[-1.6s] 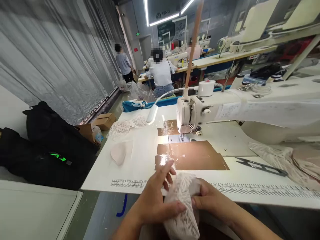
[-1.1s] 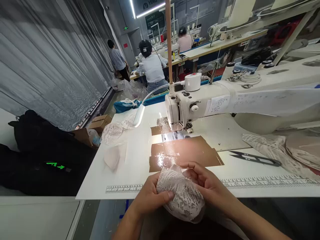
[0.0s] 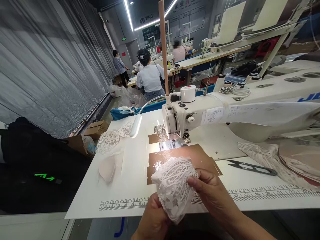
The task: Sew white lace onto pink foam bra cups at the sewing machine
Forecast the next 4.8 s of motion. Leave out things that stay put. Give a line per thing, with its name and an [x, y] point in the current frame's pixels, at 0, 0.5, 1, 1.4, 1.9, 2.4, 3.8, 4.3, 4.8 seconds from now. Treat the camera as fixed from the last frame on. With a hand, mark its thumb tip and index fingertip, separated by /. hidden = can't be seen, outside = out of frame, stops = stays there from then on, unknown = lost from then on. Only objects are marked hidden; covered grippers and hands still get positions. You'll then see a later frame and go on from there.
white lace-covered pink bra cup: [175, 187] [172, 198] [174, 196] [177, 198] [179, 203] [184, 214] [181, 186] [181, 189] [181, 193]
left hand: [180, 212]/[176, 208] [173, 207]/[173, 192] [173, 188]/[172, 189] [172, 180]/[172, 187] [170, 201]/[173, 190] [171, 226]/[173, 218] unknown
right hand: [189, 176]/[190, 184] [175, 199]/[179, 203] [174, 180]/[182, 189] [173, 176]/[175, 182] [177, 182]/[182, 191] [178, 195]/[184, 203] [179, 175]/[189, 183] [166, 157]/[171, 161] [180, 177]/[189, 183]

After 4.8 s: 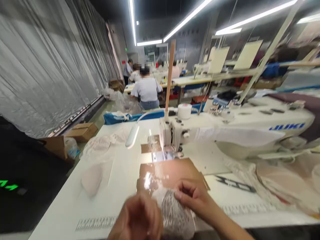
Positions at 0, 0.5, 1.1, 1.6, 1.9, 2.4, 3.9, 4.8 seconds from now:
white lace-covered pink bra cup: [173, 213] [167, 215] [159, 184] [155, 170] [156, 174] [155, 164] [92, 183] [92, 183]
pink foam bra cup: [92, 180] [92, 180] [92, 180] [92, 180] [92, 180] [92, 180] [101, 198] hidden
left hand: [153, 235]/[161, 201] [170, 197]/[169, 203] [146, 160]/[143, 168] [172, 181]/[166, 188] [167, 170]/[169, 168] [165, 163]/[169, 162] [89, 204]/[97, 201] [143, 218]/[139, 179]
right hand: [173, 195]/[180, 202] [170, 193]/[175, 201] [181, 174]/[181, 180] [176, 178]/[172, 181] [177, 174]/[170, 173] [177, 171]/[168, 165] [153, 204]/[149, 176] [180, 212]/[179, 215]

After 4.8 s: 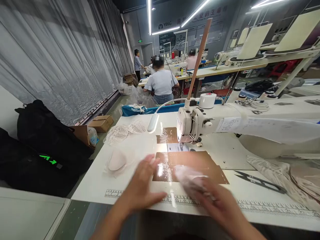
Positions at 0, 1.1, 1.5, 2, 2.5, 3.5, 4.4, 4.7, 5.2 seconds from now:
white lace-covered pink bra cup: [193, 180] [181, 189] [202, 210] [190, 201] [183, 190] [184, 204] [188, 196] [171, 176] [170, 154]
left hand: [162, 192]/[158, 161] [161, 177]/[167, 176] [175, 205]/[167, 167] [167, 196]/[168, 197] [162, 177]/[170, 184] [184, 203]/[183, 199] [184, 179]/[183, 185] [158, 156]/[157, 159] [181, 162]/[183, 166]
right hand: [199, 192]/[196, 194] [203, 188]/[206, 191] [189, 191]/[187, 192] [197, 180]/[202, 183] [196, 177]/[192, 185] [185, 194]/[186, 202] [186, 177]/[194, 185] [195, 165]/[194, 170] [194, 155]/[188, 160]

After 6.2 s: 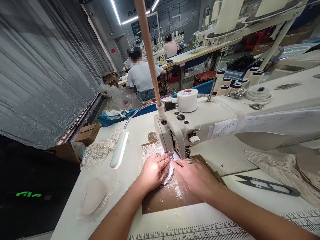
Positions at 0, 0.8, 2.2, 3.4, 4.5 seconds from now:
white lace-covered pink bra cup: [159, 163] [160, 182] [160, 177] stops
left hand: [170, 165]/[176, 160] [170, 196]/[175, 187] [166, 176]/[171, 165] [170, 188]/[177, 184] [168, 187]/[177, 175]
right hand: [186, 169]/[174, 164] [183, 176]/[175, 177] [186, 171]/[179, 173] [197, 191]/[185, 190] [191, 184]/[184, 186]

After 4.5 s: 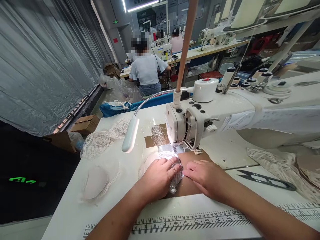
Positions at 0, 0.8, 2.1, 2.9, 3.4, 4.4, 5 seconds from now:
white lace-covered pink bra cup: [162, 170] [160, 154] [163, 170] [166, 173] [165, 168] [163, 162] [161, 156]
left hand: [172, 177]/[181, 166] [166, 162]/[176, 153] [167, 162]/[168, 164] [174, 167]/[179, 157] [169, 168]/[175, 167] [170, 163]/[179, 156] [169, 160]/[174, 152]
right hand: [194, 176]/[187, 178] [189, 166]/[179, 163] [188, 160]/[178, 159] [189, 161]/[178, 160] [186, 167]/[181, 171] [187, 161]/[180, 163] [187, 159]/[177, 158]

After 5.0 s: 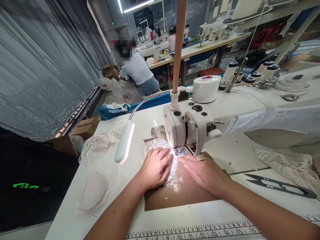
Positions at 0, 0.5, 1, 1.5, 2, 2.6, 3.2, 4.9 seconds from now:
white lace-covered pink bra cup: [94, 191] [94, 191] [94, 191] [94, 191] [94, 191] [94, 191] [94, 191] [101, 212]
white lace-covered pink bra cup: [161, 161] [161, 161] [161, 157] [162, 160] [161, 159] [161, 155] [161, 152] [145, 149]
left hand: [170, 166]/[175, 157] [172, 172]/[179, 165] [174, 169]/[178, 160] [173, 182]/[175, 170] [176, 177]/[180, 173] [175, 174]/[180, 168] [175, 173]/[180, 167] [86, 217]/[88, 225]
right hand: [189, 164]/[178, 163] [190, 167]/[180, 166] [191, 166]/[181, 164] [189, 162]/[182, 163] [185, 169]/[186, 176] [190, 167]/[179, 164] [190, 168]/[179, 165] [186, 166]/[177, 163]

